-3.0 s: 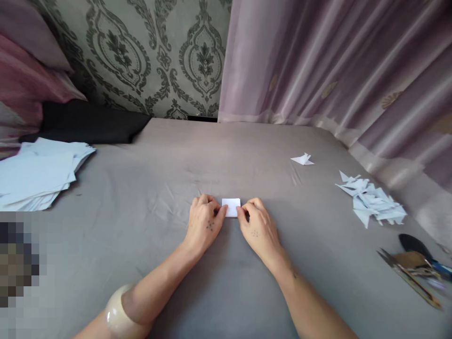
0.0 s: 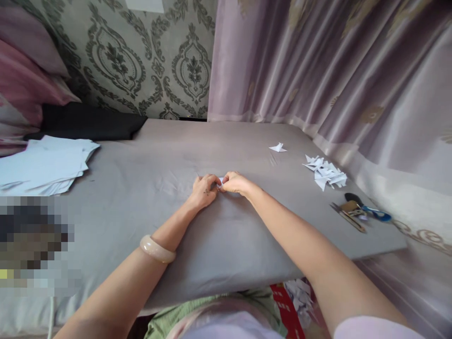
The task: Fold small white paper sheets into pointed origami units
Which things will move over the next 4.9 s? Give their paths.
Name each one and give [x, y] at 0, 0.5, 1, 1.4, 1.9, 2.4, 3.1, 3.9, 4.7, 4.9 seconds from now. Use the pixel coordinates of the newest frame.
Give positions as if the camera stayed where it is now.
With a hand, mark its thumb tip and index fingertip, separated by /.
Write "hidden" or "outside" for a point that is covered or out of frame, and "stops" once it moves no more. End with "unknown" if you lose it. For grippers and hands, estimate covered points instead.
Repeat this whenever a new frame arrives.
left hand: [215, 188]/[221, 186] [217, 188]/[224, 189] [225, 187]/[221, 190] [223, 188]/[221, 189] [216, 188]/[216, 191] [213, 184]/[214, 189] [213, 185]/[212, 189] [214, 186]/[225, 186] [207, 187]/[210, 181] [199, 186]/[207, 182]
right hand: [222, 191]/[223, 184] [236, 189]/[227, 185] [237, 192]/[228, 183] [232, 189]/[226, 192] [230, 190]/[227, 190] [229, 185]/[229, 190] [227, 184]/[229, 189] [233, 185]/[232, 184] [215, 187]/[222, 182] [212, 189]/[222, 181]

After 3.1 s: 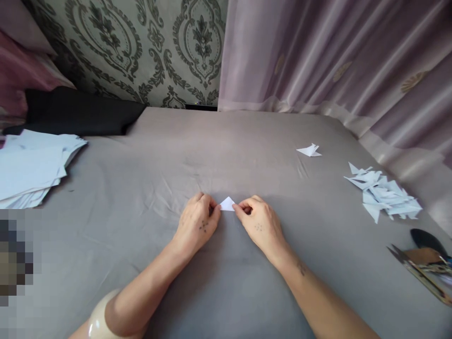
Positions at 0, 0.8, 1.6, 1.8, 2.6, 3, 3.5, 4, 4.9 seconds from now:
small white folded paper: [227, 204] [232, 206] [224, 204] [223, 203] [226, 207] [233, 210] [234, 208] [223, 207] [224, 233]
left hand: [217, 206]/[215, 211] [217, 209]/[233, 207] [210, 207]/[213, 197] [198, 205]/[209, 198] [207, 219]/[220, 214] [224, 216]/[225, 212] [230, 219]/[230, 218] [224, 216]/[219, 198] [234, 232]/[235, 213]
right hand: [236, 206]/[238, 213] [243, 207]/[243, 205] [219, 208]/[230, 200] [216, 209]/[229, 199] [238, 220]/[242, 211] [248, 221]/[240, 207] [243, 214]/[236, 212] [240, 228]/[222, 221] [230, 239]/[230, 229]

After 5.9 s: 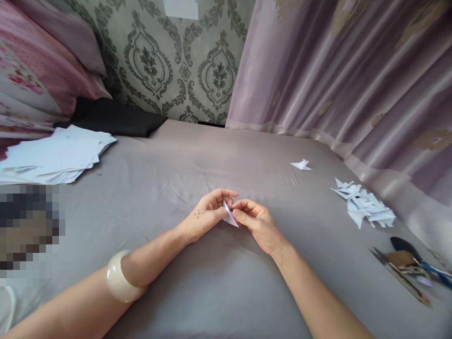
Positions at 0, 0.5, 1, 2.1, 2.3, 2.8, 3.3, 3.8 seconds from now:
small white folded paper: [230, 215] [230, 215] [230, 215] [239, 202] [239, 201] [237, 200] [246, 206] [240, 212]
left hand: [235, 210]/[237, 197] [233, 213]/[238, 199] [234, 213]/[237, 199] [243, 213]/[238, 195] [242, 209]/[234, 202] [233, 196]/[232, 199] [235, 205]/[239, 207] [243, 207]/[238, 203]
right hand: [234, 211]/[234, 210] [231, 213]/[233, 211] [232, 212]/[233, 212] [234, 211]/[240, 197] [235, 211]/[240, 196] [248, 202]/[248, 193] [254, 197]/[251, 198] [243, 202]/[244, 199]

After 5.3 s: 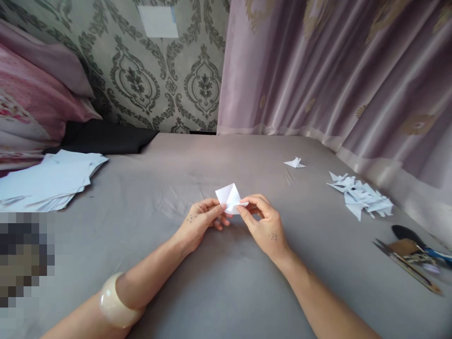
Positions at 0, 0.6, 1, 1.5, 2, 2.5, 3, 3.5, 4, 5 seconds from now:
small white folded paper: [230, 199] [237, 202] [234, 204] [235, 206] [232, 204] [226, 199] [226, 208] [219, 209] stops
left hand: [229, 204]/[229, 210] [234, 206]/[236, 207] [233, 206]/[234, 206] [233, 209]/[233, 207] [225, 214]/[228, 192] [225, 202]/[229, 206] [226, 200]/[227, 204] [223, 198]/[225, 202] [219, 195]/[220, 208] [217, 196]/[217, 203]
right hand: [241, 207]/[241, 204] [243, 205]/[242, 207] [242, 205]/[240, 208] [241, 205]/[240, 207] [241, 208]/[237, 202] [238, 214]/[235, 207] [231, 214]/[230, 215] [233, 207]/[228, 214] [231, 210]/[228, 213] [227, 213]/[226, 216]

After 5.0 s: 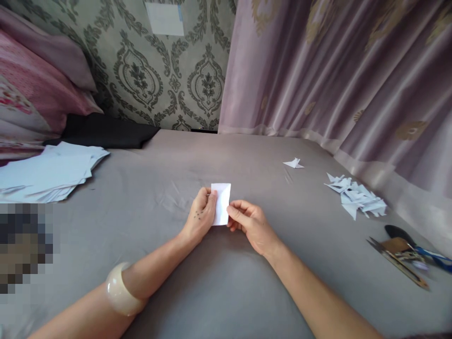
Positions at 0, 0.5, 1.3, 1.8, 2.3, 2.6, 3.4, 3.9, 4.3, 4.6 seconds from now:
small white folded paper: [221, 204] [227, 193] [235, 188] [236, 188] [233, 189] [233, 187] [232, 184] [234, 192] stops
left hand: [219, 190]/[219, 197] [224, 188]/[220, 189] [230, 181]/[227, 181] [232, 186]/[231, 185] [233, 179]/[237, 183] [232, 178]/[237, 182] [234, 183]/[233, 183] [233, 192]/[231, 185] stops
right hand: [229, 207]/[227, 210] [236, 205]/[236, 200] [240, 184]/[239, 187] [240, 183]/[237, 186] [236, 188]/[236, 182] [238, 186]/[237, 179] [236, 186]/[233, 180] [240, 184]/[235, 188] stops

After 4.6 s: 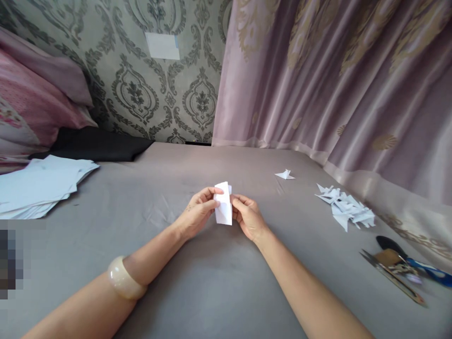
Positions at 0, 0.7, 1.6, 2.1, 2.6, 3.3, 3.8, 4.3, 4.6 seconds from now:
left hand: [222, 204]/[222, 195] [217, 195]/[215, 199] [229, 225]/[227, 216] [225, 221]/[222, 225] [227, 216]/[223, 221] [226, 213]/[221, 217] [227, 212]/[221, 217] stops
right hand: [229, 197]/[226, 198] [228, 200]/[229, 201] [240, 211]/[227, 211] [244, 227]/[233, 223] [241, 223]/[237, 227] [240, 222]/[239, 226] [243, 223]/[244, 228] [243, 220]/[231, 218] [232, 230]/[227, 221]

